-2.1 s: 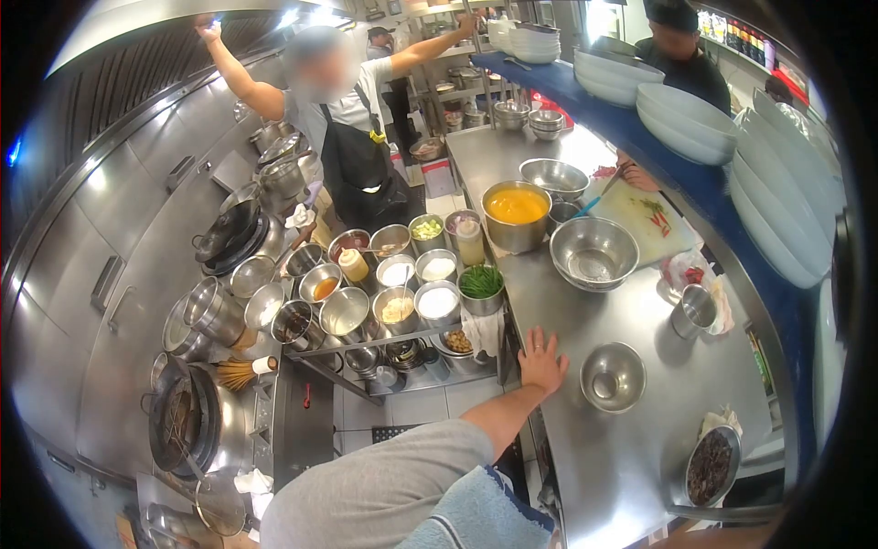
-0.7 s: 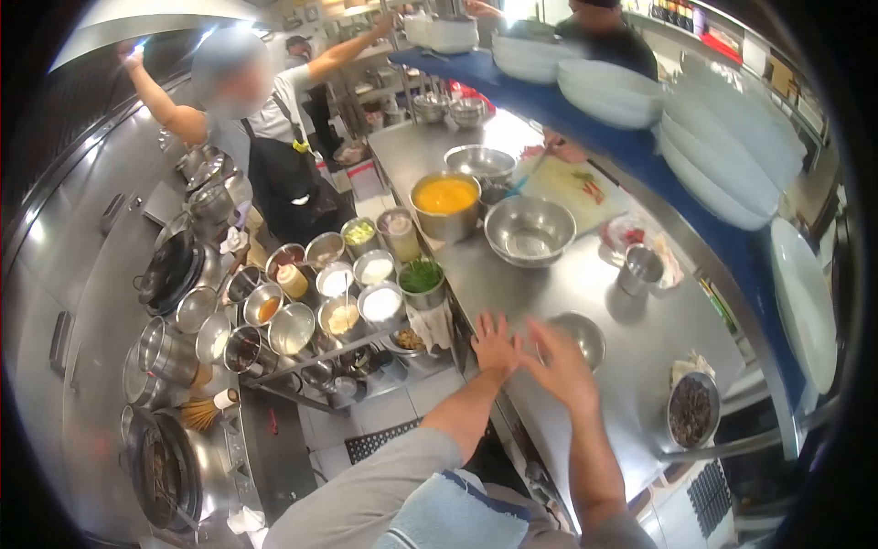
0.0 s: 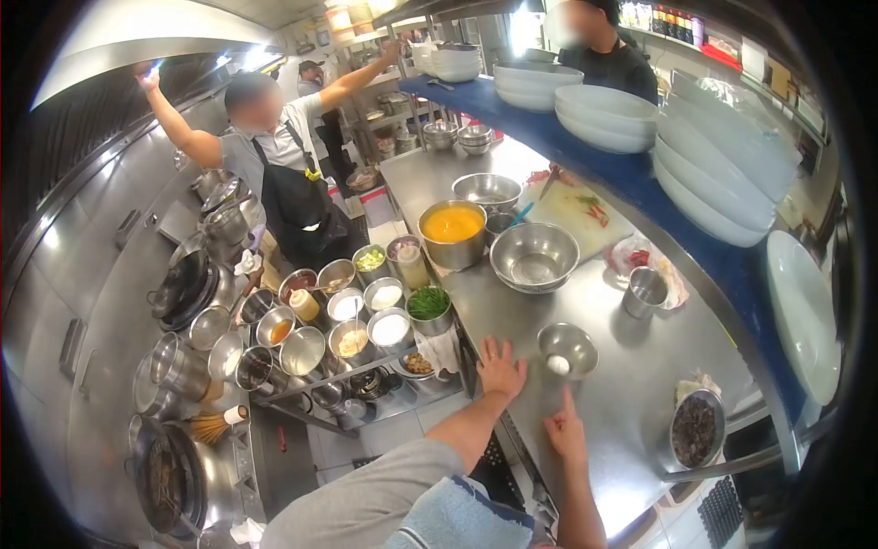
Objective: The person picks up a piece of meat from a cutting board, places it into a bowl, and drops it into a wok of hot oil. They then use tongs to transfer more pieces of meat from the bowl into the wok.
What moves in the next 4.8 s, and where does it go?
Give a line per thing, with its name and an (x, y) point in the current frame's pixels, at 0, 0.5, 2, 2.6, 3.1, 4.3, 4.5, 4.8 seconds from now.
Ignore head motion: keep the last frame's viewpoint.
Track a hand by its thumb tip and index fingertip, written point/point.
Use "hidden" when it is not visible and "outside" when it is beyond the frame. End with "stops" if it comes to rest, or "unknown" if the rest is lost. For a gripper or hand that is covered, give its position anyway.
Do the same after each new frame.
small steel bowl: (567, 351) (581, 308) stops
left hand: (520, 360)/(505, 340) (520, 358)/(505, 339) (558, 509)/(565, 517) (529, 495)/(531, 509) (529, 495)/(533, 509) (534, 499)/(542, 512) (536, 501)/(540, 511) (537, 500)/(534, 509)
right hand: (553, 420)/(564, 393) (558, 411)/(569, 391) (586, 393)/(594, 383) stops

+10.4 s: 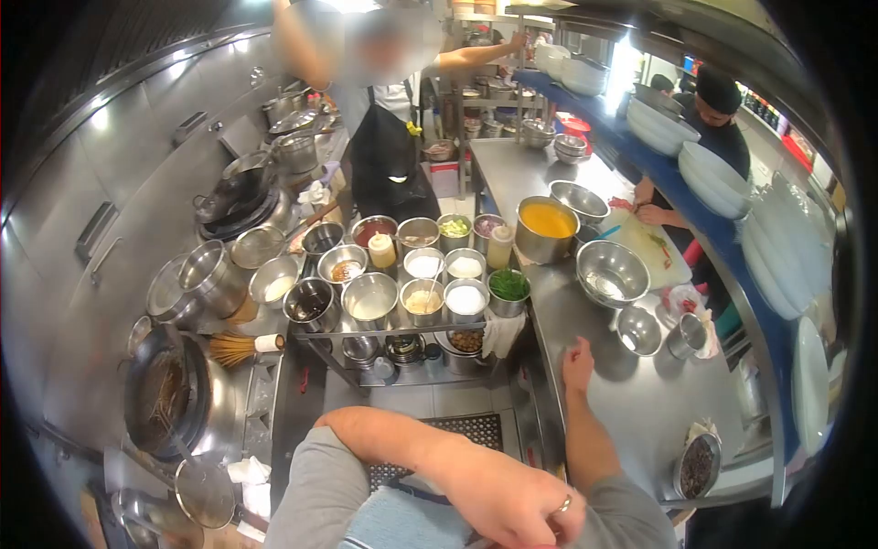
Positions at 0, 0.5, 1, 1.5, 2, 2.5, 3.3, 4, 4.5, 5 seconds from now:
metal-handled mesh skimmer: (167, 401) (167, 401) (167, 401) (167, 401) (167, 401) (167, 401) (155, 400) (142, 403) (145, 398) (150, 398)
left hand: outside outside/(598, 546) outside outside outside (440, 430)/(445, 411) (181, 444)/(171, 440) (147, 457)/(148, 457) (158, 464)/(161, 465) (163, 450)/(166, 452)

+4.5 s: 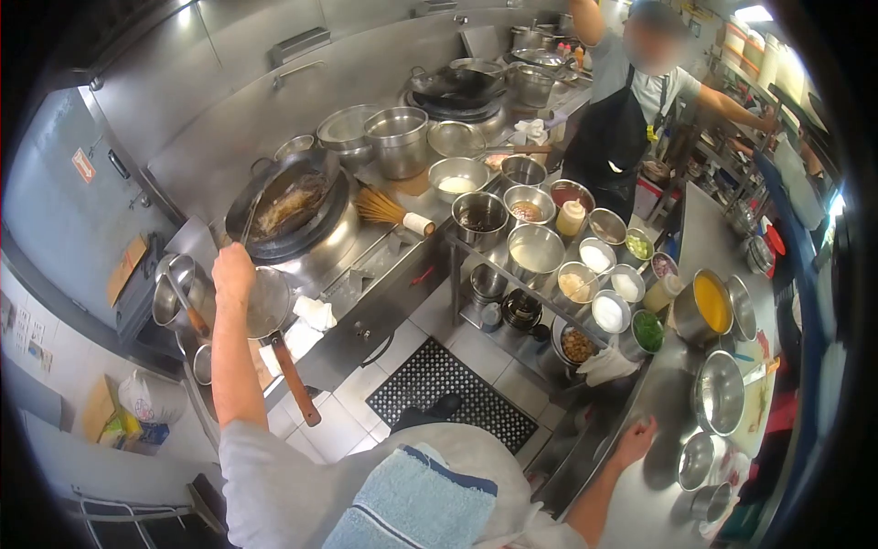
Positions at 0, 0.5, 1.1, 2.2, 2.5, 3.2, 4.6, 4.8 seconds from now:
metal-handled mesh skimmer: (272, 196) (274, 200) (300, 213) (225, 200) (247, 186) (287, 177) (234, 195) (250, 191)
left hand: (240, 256)/(242, 259) (253, 247)/(254, 251) (268, 262)/(261, 260) (225, 257)/(223, 258) (242, 242)/(244, 246) (281, 223)/(284, 222) (234, 250)/(235, 251) (246, 247)/(247, 247)

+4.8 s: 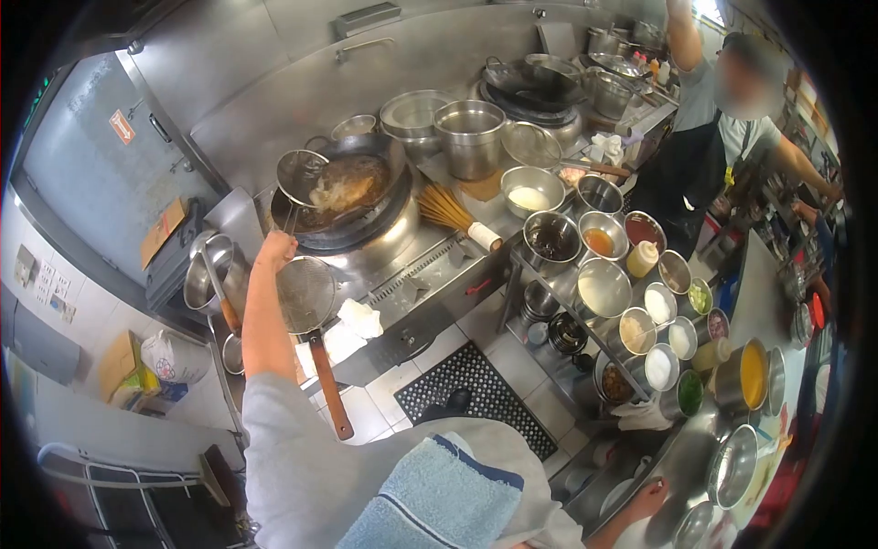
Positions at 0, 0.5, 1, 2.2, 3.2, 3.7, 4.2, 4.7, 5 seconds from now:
metal-handled mesh skimmer: (302, 181) (316, 186) (286, 188) (253, 174) (287, 163) (262, 77) (259, 66) (255, 56) (288, 109)
left hand: (292, 240)/(293, 239) (291, 257)/(293, 251) (276, 261)/(278, 257) (240, 222)/(238, 221) (249, 234)/(253, 231) (244, 104)/(239, 103) (244, 102)/(240, 105) (225, 124)/(229, 123) (238, 185)/(243, 181)

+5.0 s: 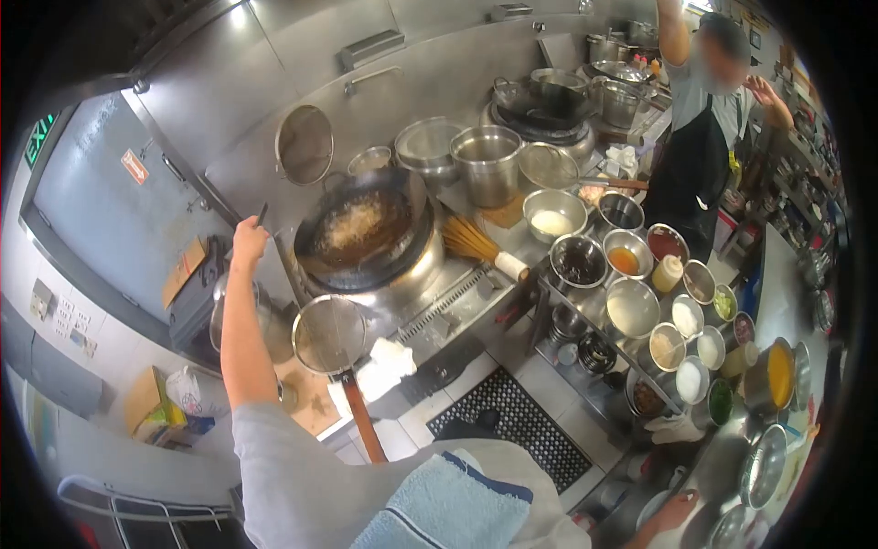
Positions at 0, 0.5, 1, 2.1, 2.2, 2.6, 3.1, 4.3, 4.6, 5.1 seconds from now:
metal-handled mesh skimmer: (303, 148) (351, 226) (361, 237) (356, 239) (356, 239) hidden hidden hidden hidden hidden
left hand: (260, 230)/(264, 226) (335, 287)/(331, 285) (336, 306)/(328, 294) (463, 464)/(464, 458) (460, 458)/(462, 453) (477, 430)/(478, 421) (522, 341)/(510, 328) (532, 437)/(519, 432) (559, 458)/(547, 443) (589, 495)/(583, 481)
right hand: (688, 495)/(697, 488) (684, 497)/(693, 491) (683, 501)/(690, 496) (684, 495)/(690, 490) (685, 496)/(690, 490) (687, 494)/(693, 495) (497, 548)/outside (544, 540)/(553, 541) outside (559, 547)/(558, 548)

